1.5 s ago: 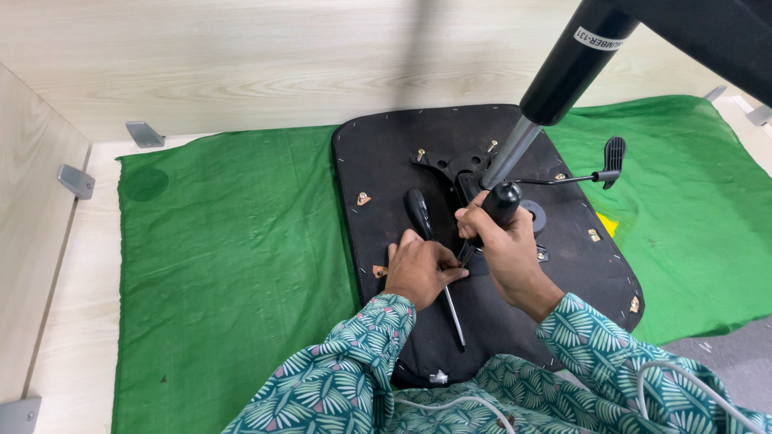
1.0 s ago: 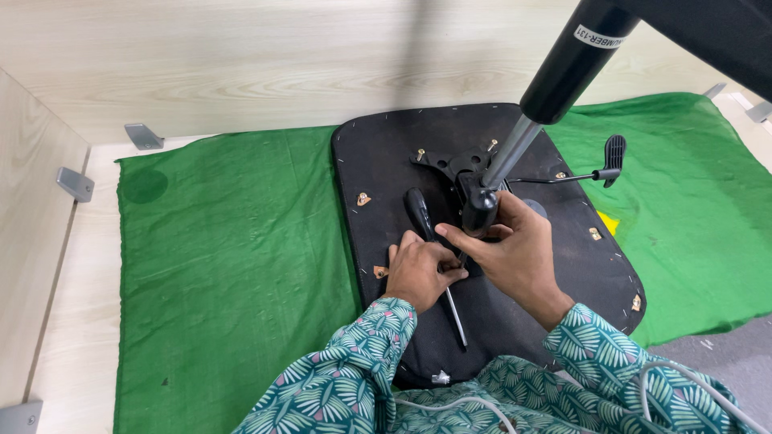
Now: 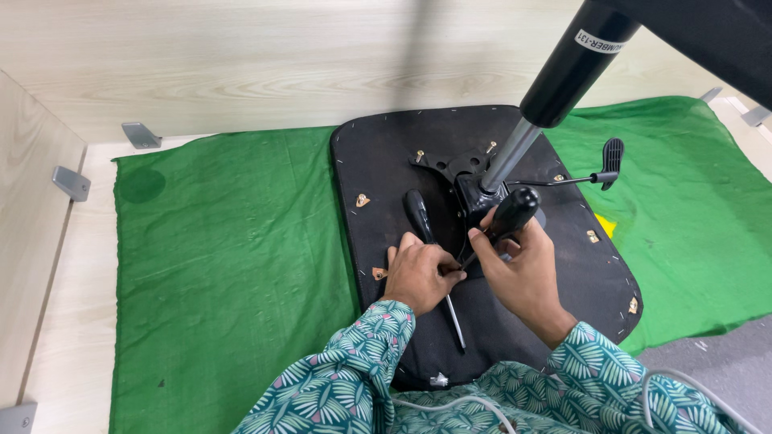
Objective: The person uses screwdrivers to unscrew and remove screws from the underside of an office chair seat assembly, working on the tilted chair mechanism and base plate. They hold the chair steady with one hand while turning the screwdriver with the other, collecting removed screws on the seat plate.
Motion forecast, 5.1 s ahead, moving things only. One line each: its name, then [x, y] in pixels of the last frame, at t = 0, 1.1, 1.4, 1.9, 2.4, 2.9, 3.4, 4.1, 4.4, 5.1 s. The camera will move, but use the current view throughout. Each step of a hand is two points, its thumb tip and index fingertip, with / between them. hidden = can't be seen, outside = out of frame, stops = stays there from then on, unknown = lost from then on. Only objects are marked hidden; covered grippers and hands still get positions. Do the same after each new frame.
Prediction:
black-handled screwdriver: [501, 225] [506, 226] [505, 222] [501, 221] [506, 228] [504, 223] [503, 226] [483, 264] [484, 267] [489, 265]
right hand: [474, 234]/[485, 226] [483, 232]/[489, 226] [483, 232]/[496, 216] [481, 238]/[486, 212] [488, 238]/[487, 226] [477, 231]/[490, 215] [481, 239]/[480, 212] [466, 267]/[470, 261] [464, 269]/[462, 267] [468, 263]/[465, 269]

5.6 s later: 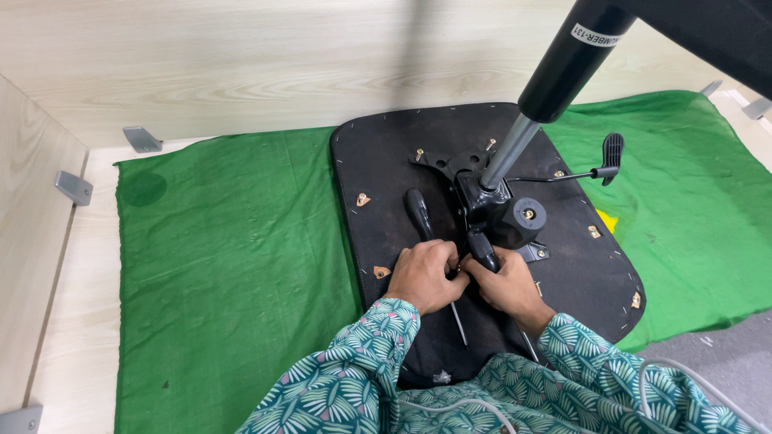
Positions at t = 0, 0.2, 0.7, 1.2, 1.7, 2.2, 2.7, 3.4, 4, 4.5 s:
black-handled screwdriver: [490, 262] [490, 262] [489, 262] [490, 262] [490, 262] [489, 262] [490, 262] [491, 263] [490, 251] [496, 210]
right hand: [469, 261]/[464, 268] [468, 261]/[464, 268] [467, 260]/[463, 268] [468, 263]/[464, 266] [469, 262]/[463, 268] [468, 262]/[463, 266] [468, 262]/[463, 267] [469, 261]/[465, 268] [471, 258]/[466, 245] [482, 215]/[482, 192]

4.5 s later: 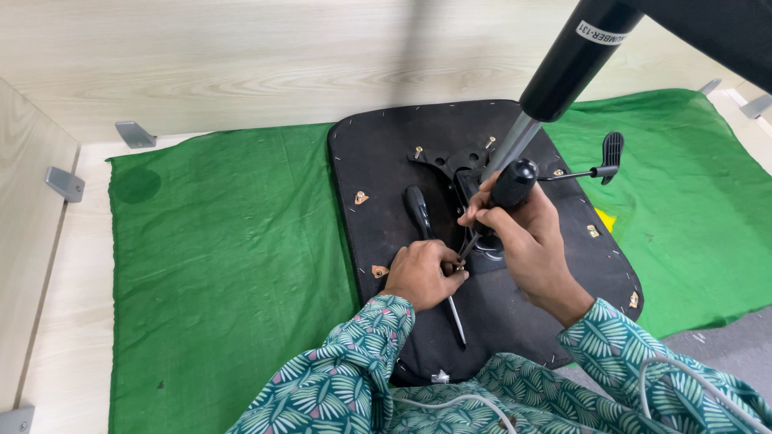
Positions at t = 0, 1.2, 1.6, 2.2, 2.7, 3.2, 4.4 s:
black-handled screwdriver: [498, 207] [493, 219] [497, 211] [488, 207] [498, 219] [502, 220] [476, 250]
right hand: [484, 213]/[483, 189] [478, 233]/[475, 212] [473, 222]/[484, 204] [476, 223]/[475, 210] [471, 230]/[492, 222] [471, 234]/[484, 221] [461, 264]/[474, 270]

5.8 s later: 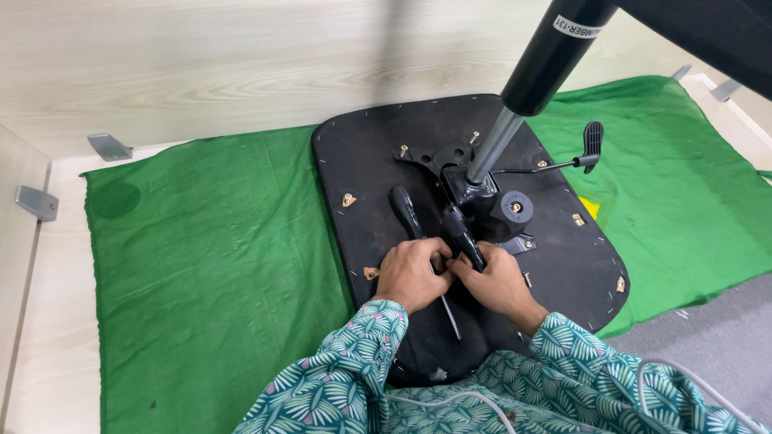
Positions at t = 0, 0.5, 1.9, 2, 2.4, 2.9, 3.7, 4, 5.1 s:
black-handled screwdriver: [472, 253] [475, 253] [496, 204] [498, 204] [489, 210] [483, 216] [527, 195] [481, 237] [475, 258]
right hand: [455, 264]/[471, 272] [455, 260]/[468, 273] [476, 205]/[470, 208] [478, 207]/[471, 209] [469, 218]/[464, 215] [457, 235]/[467, 220] [503, 207]/[495, 195] [458, 245]/[452, 256] [461, 264]/[466, 264]

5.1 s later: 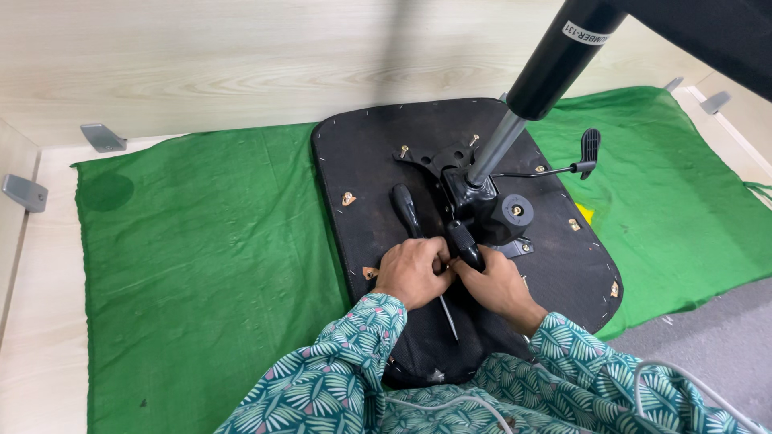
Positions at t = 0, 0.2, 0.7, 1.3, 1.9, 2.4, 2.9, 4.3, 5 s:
black-handled screwdriver: [473, 258] [473, 258] [473, 256] [475, 255] [476, 256] [477, 214] [502, 206] [482, 215] [475, 208]
right hand: [459, 263]/[463, 263] [457, 262]/[463, 261] [458, 261]/[463, 262] [459, 261]/[461, 261] [456, 263]/[462, 264] [459, 224]/[455, 223] [487, 202]/[487, 201] [472, 208]/[467, 210] [463, 206]/[459, 205]

